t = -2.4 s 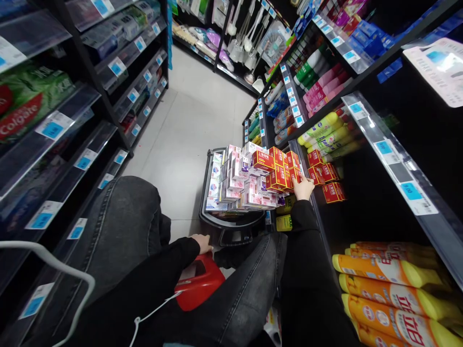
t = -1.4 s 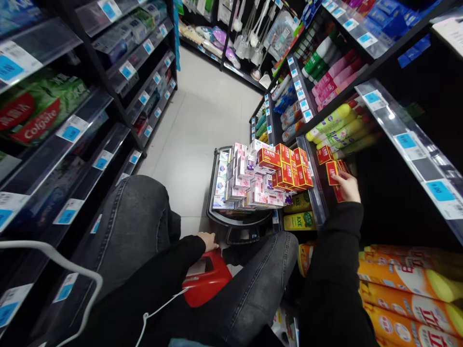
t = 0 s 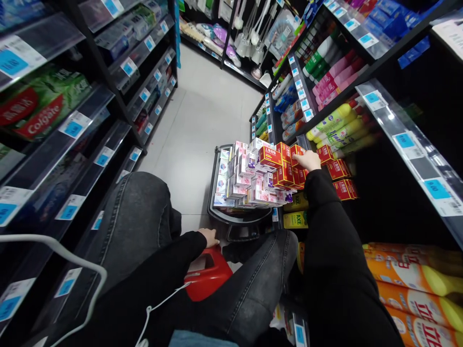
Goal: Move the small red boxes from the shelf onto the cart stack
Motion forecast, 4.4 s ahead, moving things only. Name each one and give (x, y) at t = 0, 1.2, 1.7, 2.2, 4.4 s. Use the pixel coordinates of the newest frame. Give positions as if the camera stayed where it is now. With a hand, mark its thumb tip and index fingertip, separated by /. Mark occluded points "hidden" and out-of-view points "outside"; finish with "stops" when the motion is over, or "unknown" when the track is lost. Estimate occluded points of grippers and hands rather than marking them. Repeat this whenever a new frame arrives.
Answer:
right hand: (293, 156)/(303, 156) (295, 172)/(291, 149) (294, 165)/(290, 143) (333, 171)/(338, 170) (320, 197)/(332, 185)

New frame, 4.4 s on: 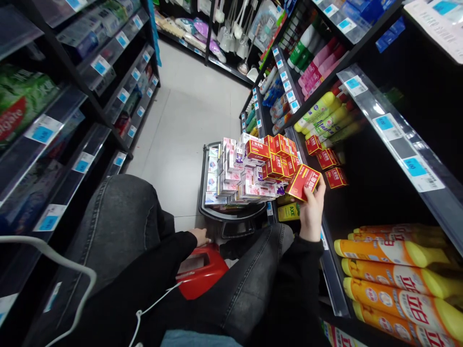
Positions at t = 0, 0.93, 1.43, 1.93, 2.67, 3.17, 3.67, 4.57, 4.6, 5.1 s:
small red soap box: (304, 182) (286, 161) (288, 161) (289, 165) (296, 166) (292, 165) stops
small red soap box: hidden hidden hidden hidden hidden hidden (330, 183) (279, 138) (278, 137) (269, 143)
right hand: (304, 186)/(317, 173) (279, 166)/(290, 164) (283, 165)/(286, 162) (288, 171)/(286, 163) (298, 171)/(298, 167) (331, 179)/(340, 175) (332, 180)/(326, 175) unknown

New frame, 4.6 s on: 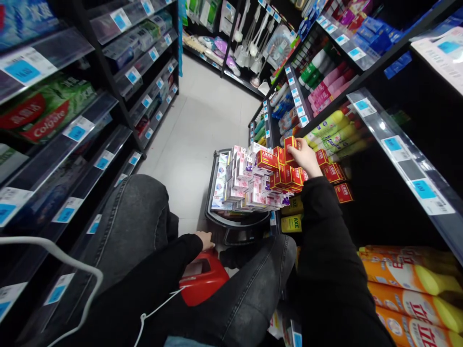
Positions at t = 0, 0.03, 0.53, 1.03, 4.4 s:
small red soap box: (289, 150) (288, 149) (278, 154) (279, 158) (281, 159)
small red soap box: (343, 193) (343, 193) (343, 193) (343, 193) (306, 160)

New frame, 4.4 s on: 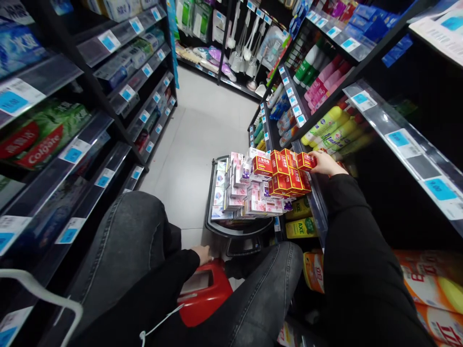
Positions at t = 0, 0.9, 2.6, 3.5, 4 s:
right hand: (311, 171)/(307, 155) (304, 165)/(299, 150) (302, 175)/(298, 158) (325, 164)/(333, 162) unknown

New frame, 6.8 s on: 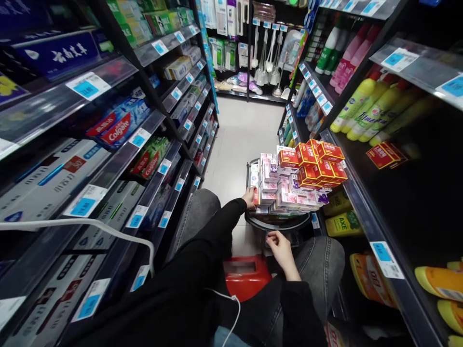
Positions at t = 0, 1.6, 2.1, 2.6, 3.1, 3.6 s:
small red soap box: (382, 155) hidden hidden (259, 227) (233, 228) (250, 175)
left hand: (257, 209)/(258, 187) (239, 237)/(240, 228) (279, 250)/(281, 198) (258, 226)/(262, 207) (243, 226)/(238, 207) (251, 186)/(251, 168)

